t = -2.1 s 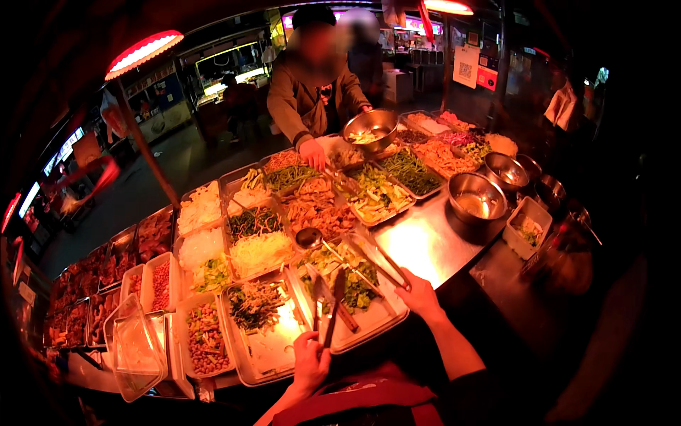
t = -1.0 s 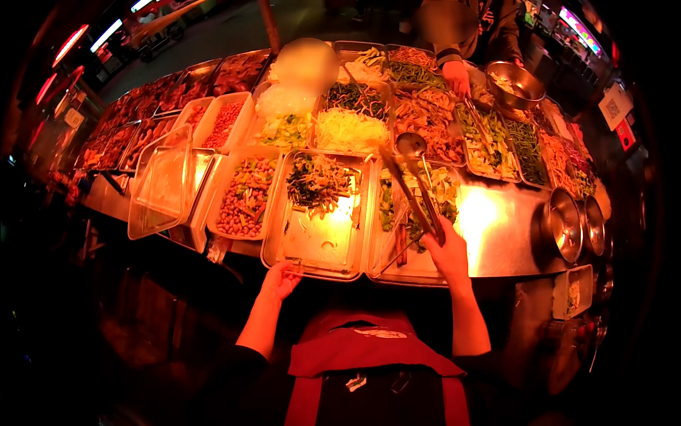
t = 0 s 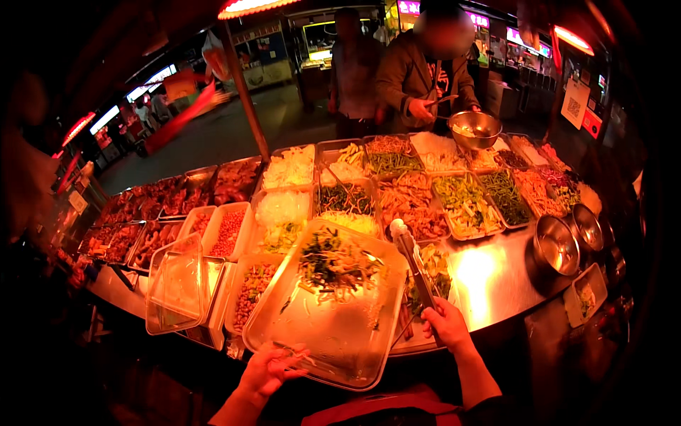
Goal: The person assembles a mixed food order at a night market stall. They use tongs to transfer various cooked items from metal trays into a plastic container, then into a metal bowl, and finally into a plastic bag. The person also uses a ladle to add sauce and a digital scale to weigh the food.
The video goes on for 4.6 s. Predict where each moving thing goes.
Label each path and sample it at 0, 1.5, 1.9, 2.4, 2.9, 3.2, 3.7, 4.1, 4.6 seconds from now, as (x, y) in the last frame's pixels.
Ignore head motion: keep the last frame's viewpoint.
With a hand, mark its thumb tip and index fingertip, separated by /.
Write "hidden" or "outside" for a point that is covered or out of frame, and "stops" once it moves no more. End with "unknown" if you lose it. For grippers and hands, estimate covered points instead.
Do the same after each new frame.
clear plastic tray of bean sprouts and greens: (328, 301) (428, 282) (365, 299) (383, 274) (490, 246) (513, 248) (524, 254) (530, 243) (548, 226)
metal serving tongs: (416, 272) (571, 213) (426, 183) (427, 182) (522, 246) (531, 264) (529, 241) (531, 239) (535, 232)
shallow steel mixing bowl: (586, 227) (554, 181) (398, 159) (372, 163) stops
left hand: (282, 352)/(290, 349) (395, 341)/(399, 332) (344, 360)/(343, 348) (357, 330)/(355, 320) (461, 282)/(463, 279) (496, 283)/(494, 277) (498, 290)/(498, 287) (504, 271)/(505, 270) (529, 239)/(527, 242)
right hand: (427, 309)/(427, 302) (586, 213)/(586, 210) (453, 177)/(450, 176) (449, 207)/(451, 198) (524, 273)/(526, 276) (532, 283)/(530, 291) (525, 257)/(533, 257) (520, 254)/(527, 255) (522, 244)/(532, 242)

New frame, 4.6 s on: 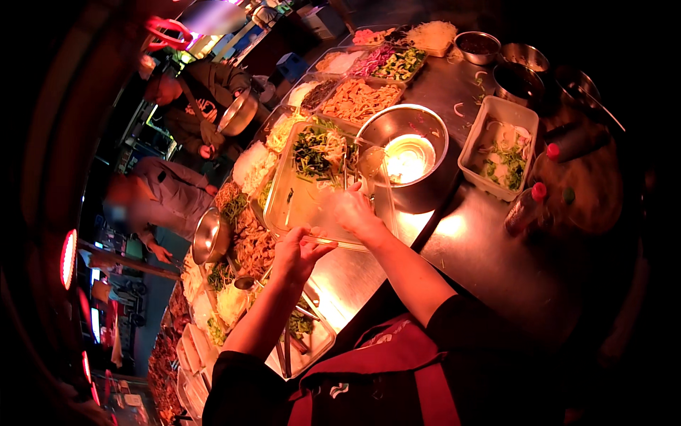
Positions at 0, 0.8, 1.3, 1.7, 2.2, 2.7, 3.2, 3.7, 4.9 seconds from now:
clear plastic tray of bean sprouts and greens: (328, 181) (320, 172) (315, 166) (315, 167) (329, 156) (328, 162) (310, 237) (245, 370) (257, 356)
metal serving tongs: (352, 170) (344, 168) (337, 163) (337, 166) (352, 147) (355, 139) (316, 189) (227, 351) (256, 356)
left hand: (303, 229)/(309, 229) (299, 211)/(304, 211) (288, 201)/(293, 205) (293, 197)/(297, 198) (299, 204)/(306, 204) (314, 221)/(318, 221) (315, 296)/(316, 286) (265, 398)/(267, 392) (283, 390)/(284, 390)
right hand: (341, 201)/(360, 180) (327, 198)/(340, 195) (320, 190)/(336, 184) (317, 190)/(342, 181) (333, 184)/(357, 163) (352, 176)/(366, 163) (343, 221)/(343, 189) (255, 360)/(239, 342) (273, 352)/(263, 346)

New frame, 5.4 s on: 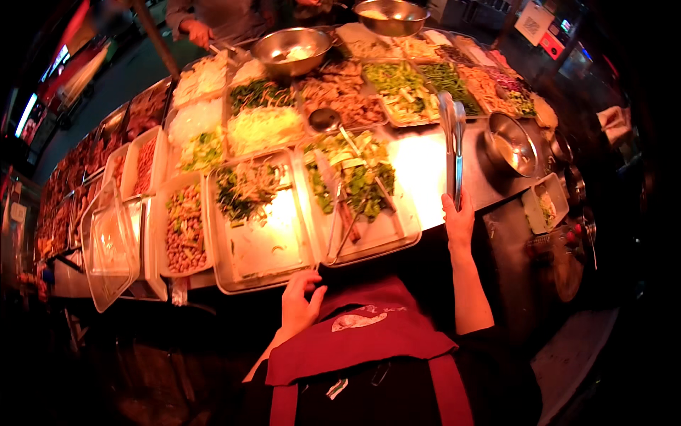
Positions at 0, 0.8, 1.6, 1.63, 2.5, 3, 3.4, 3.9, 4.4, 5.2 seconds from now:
metal serving tongs: (453, 149) (423, 145) stops
metal serving tongs: (346, 229) (283, 224) (270, 216) (271, 216) (266, 243) stops
steel bowl of pale vegetable strips: (390, 16) (390, 16) (412, 43) (411, 44) (342, 83) (115, 218) (104, 233) stops
empty clear plastic tray: (110, 245) (110, 245) (110, 245) (110, 245) (113, 249) (87, 326) (111, 401) (116, 413) (105, 407) (59, 252)
knife with wooden handle: (337, 197) (331, 183) (339, 197) stops
left hand: (323, 288)/(318, 280) (298, 274)/(293, 273) (306, 208)/(301, 195) (306, 210)/(301, 197) (118, 296)/(131, 295) (106, 371)/(110, 365) (137, 424)/(141, 418) outside/(140, 416) (133, 423)/(131, 413) (79, 328)/(85, 308)
right hand: (441, 198)/(452, 186) (338, 235)/(333, 203) (440, 60)/(439, 64) (439, 60)/(438, 64) (422, 103)/(415, 104) (148, 214)/(150, 216) (128, 239)/(130, 242) (200, 339)/(199, 337) (210, 331)/(207, 325) (314, 268)/(313, 258)

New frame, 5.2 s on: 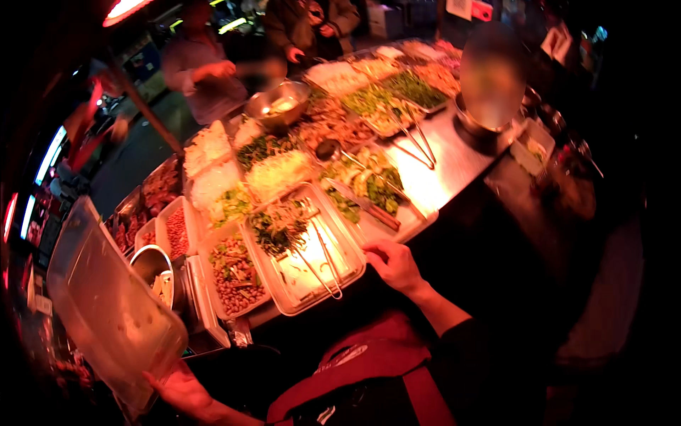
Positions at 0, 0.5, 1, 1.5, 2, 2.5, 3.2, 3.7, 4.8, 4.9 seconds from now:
metal serving tongs: (319, 261) (319, 261) (319, 261) (319, 261) (319, 261) (316, 247) (407, 201) (409, 197) (402, 179) (409, 186)
empty clear plastic tray: (112, 304) (441, 214) (568, 259) hidden hidden hidden hidden hidden hidden hidden
left hand: (144, 373)/(148, 353) (306, 250)/(320, 246) (537, 232)/(533, 239) (636, 206)/(633, 233) (618, 249)/(611, 270) (465, 399)/(490, 399) (229, 307)/(252, 293) (231, 321)/(250, 305) (214, 331)/(229, 317) (213, 334)/(226, 318)
right hand: (371, 255)/(368, 248) (497, 211)/(482, 210) (588, 299)/(583, 298) (578, 268)/(580, 265) (468, 199)/(465, 194) (323, 277)/(318, 243) (425, 211)/(424, 220) (423, 201)/(418, 205) (429, 193)/(421, 188) (429, 194)/(422, 187)

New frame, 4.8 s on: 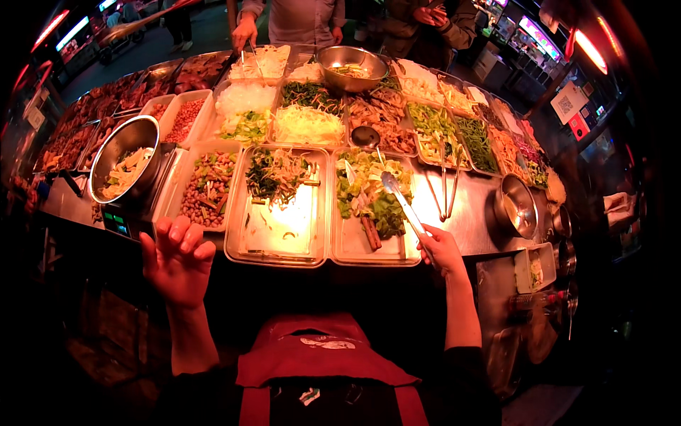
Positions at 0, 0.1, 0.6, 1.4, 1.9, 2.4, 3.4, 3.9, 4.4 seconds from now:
metal serving tongs: (405, 206) (408, 216) (406, 172) (144, 157) (262, 140) (297, 242) (283, 221) stops
steel bowl of pale vegetable strips: (126, 160) (126, 160) (126, 160) (126, 160) (126, 160) (121, 169) (574, 352) (554, 345) (552, 329)
left hand: (141, 235)/(160, 231) (139, 236)/(158, 230) (96, 246)/(104, 239) (51, 308)/(52, 302) (53, 233)/(62, 225) (100, 186)/(106, 175) (489, 318)/(485, 324) (393, 264)/(394, 268) (314, 275)/(319, 277)
right hand: (421, 235)/(417, 225) (420, 236)/(419, 225) (427, 203)/(427, 189) (141, 163)/(145, 155) (280, 184)/(280, 154) (300, 247)/(314, 239) (557, 384)/(555, 382) (547, 351)/(547, 347) (513, 337)/(514, 336)

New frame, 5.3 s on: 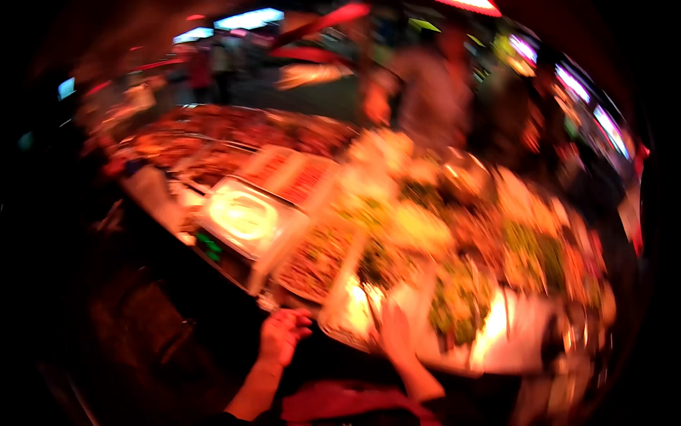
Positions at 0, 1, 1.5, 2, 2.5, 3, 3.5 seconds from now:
deep steel basin: (574, 321) (574, 321) (574, 321) (574, 321) (574, 321) (572, 323) (564, 345)
knife with wooden handle: hidden (481, 301) (540, 307) (532, 294) (542, 298) stops
left hand: (290, 315)/(294, 313) (350, 296)/(355, 293) (369, 297)/(372, 293) (381, 304)/(385, 302) (382, 304)/(385, 300) (368, 305)/(371, 305) (398, 301)/(401, 298)
right hand: (378, 328)/(390, 303) (488, 344)/(481, 332) (525, 339)/(533, 333) (520, 326)/(531, 322) (519, 325)/(524, 323) (561, 342)/(561, 342) (556, 388)/(554, 389)

